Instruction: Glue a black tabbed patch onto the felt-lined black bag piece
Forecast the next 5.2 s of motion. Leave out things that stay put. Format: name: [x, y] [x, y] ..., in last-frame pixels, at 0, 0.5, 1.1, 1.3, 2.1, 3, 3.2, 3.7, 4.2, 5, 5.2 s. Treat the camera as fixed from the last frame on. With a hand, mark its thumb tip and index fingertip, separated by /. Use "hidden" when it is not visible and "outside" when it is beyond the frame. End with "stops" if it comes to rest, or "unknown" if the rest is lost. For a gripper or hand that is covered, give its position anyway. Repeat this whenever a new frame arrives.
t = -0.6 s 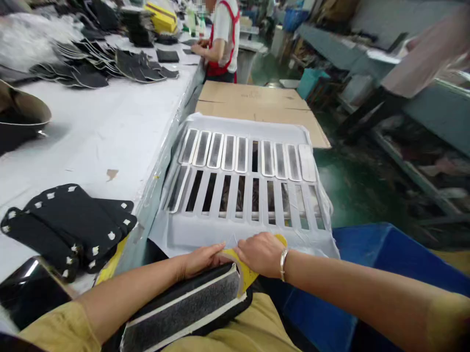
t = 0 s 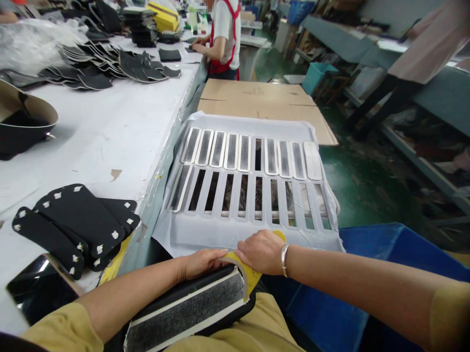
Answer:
yellow forked plastic scraper: [252, 271] [252, 273] [253, 275] [253, 274] [260, 296] [240, 221] [247, 219] [253, 226] [246, 222] [249, 219] [254, 227]
felt-lined black bag piece: [189, 312] [190, 311] [191, 312] [191, 313] [185, 309] [188, 304] [188, 304] [190, 306] [190, 307] [192, 302] [192, 307]
left hand: [227, 249]/[238, 268] [228, 249]/[236, 268] [228, 252]/[231, 273] [227, 253]/[226, 275] [234, 263]/[244, 263] [230, 268]/[243, 265] [228, 284]/[243, 269] [227, 275]/[241, 270] [228, 269]/[236, 273] [225, 262]/[237, 264] [226, 261]/[234, 267]
right hand: [235, 251]/[245, 253] [236, 251]/[246, 254] [236, 254]/[246, 255] [235, 254]/[245, 255] [244, 273]/[253, 275] [260, 216]/[220, 210] [245, 211]/[227, 206] [242, 226]/[231, 222] [233, 222]/[227, 219] [238, 218]/[234, 212] [237, 224]/[233, 220]

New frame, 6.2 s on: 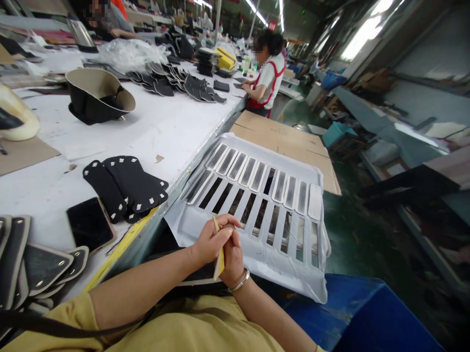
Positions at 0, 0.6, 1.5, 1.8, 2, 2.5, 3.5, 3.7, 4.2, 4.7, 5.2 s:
yellow forked plastic scraper: [220, 256] [276, 239] [267, 238] [243, 242] [275, 244] [267, 250] [260, 243] [256, 244] [259, 240] [265, 249] [271, 237]
felt-lined black bag piece: [192, 278] [189, 266] stops
left hand: [237, 229]/[243, 227] [224, 288]/[230, 250] [226, 289]/[229, 245] [229, 285]/[234, 251] [229, 289]/[239, 253] [228, 288]/[237, 253] [224, 290]/[232, 251] stops
right hand: [211, 249]/[214, 231] [269, 231]/[263, 231] [260, 230]/[254, 232] [240, 235]/[237, 234] [265, 236]/[259, 236] [260, 242]/[253, 241] [251, 240]/[245, 238] [252, 239]/[245, 237] [251, 234]/[245, 235] [253, 242]/[248, 241] [260, 230]/[254, 231]

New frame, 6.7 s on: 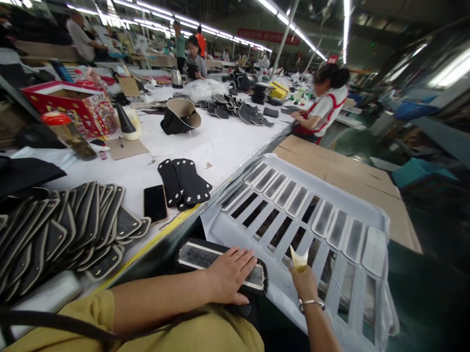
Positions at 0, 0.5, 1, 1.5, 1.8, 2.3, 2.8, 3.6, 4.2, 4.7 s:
yellow forked plastic scraper: [299, 260] [287, 266] [290, 271] stops
felt-lined black bag piece: [220, 267] [226, 269] [209, 261] stops
left hand: [251, 302]/[257, 259] [201, 289]/[217, 243] [178, 277]/[192, 234] [183, 242]/[191, 236] [186, 240]/[193, 236] [186, 240]/[193, 236] [187, 241]/[196, 237] [186, 242]/[195, 236] [184, 242]/[193, 238] [180, 249]/[189, 237]
right hand: [291, 262]/[296, 264] [283, 263]/[281, 257] [218, 288]/[222, 245] [218, 286]/[222, 246] [219, 285]/[221, 246] stops

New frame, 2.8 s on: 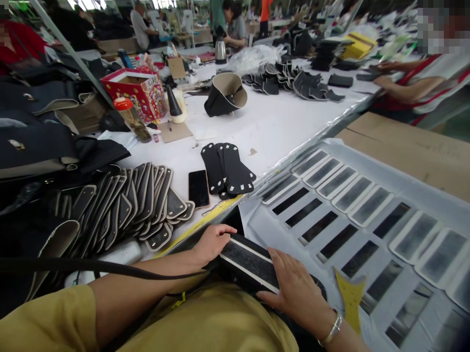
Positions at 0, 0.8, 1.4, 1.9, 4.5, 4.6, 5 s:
felt-lined black bag piece: [256, 267] [256, 263] [257, 264] [257, 262] [260, 295] stops
black patch with white tabs: hidden hidden hidden hidden hidden [199, 182] [274, 280]
left hand: [229, 237]/[238, 234] [231, 240]/[239, 233] [228, 238]/[236, 234] [223, 245]/[232, 232] unknown
right hand: [264, 290]/[267, 252] [264, 292]/[267, 251] [264, 291]/[267, 251] [265, 292]/[268, 251] [340, 311]/[336, 272] [339, 307]/[322, 261] [337, 323]/[303, 291]

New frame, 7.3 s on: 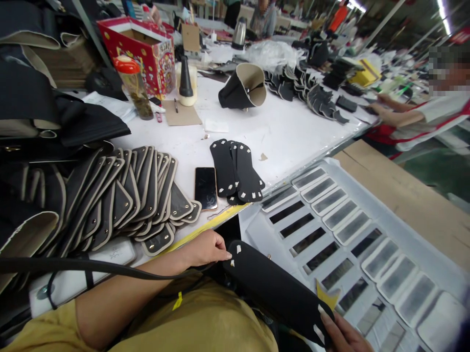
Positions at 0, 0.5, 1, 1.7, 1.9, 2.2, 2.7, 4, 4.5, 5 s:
black patch with white tabs: [278, 291] [278, 289] [280, 291] [278, 291] [278, 289] [281, 293] [287, 299] [284, 294] [285, 295] [277, 287]
left hand: [231, 255]/[223, 258] [232, 255]/[224, 258] [233, 254]/[223, 257] [230, 254]/[230, 248] [233, 254]/[249, 253] [237, 259]/[254, 271] [250, 298]/[261, 278] [254, 295]/[268, 272] [251, 285]/[277, 270] [289, 321]/[320, 294]

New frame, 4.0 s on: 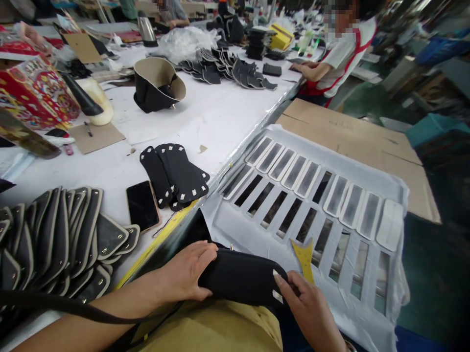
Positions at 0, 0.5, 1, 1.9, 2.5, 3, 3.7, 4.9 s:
left hand: [208, 293]/[217, 263] [206, 284]/[227, 256] [249, 299]/[269, 259] [249, 299]/[277, 281] [251, 300]/[278, 282] [255, 300]/[274, 282] [252, 300]/[272, 280] [261, 307]/[283, 279]
right hand: [276, 276]/[289, 295] [276, 274]/[291, 293] [278, 276]/[292, 293] [290, 290]/[296, 306] [288, 291]/[294, 304] [288, 290]/[293, 306] [288, 291]/[292, 305] [287, 287]/[295, 302]

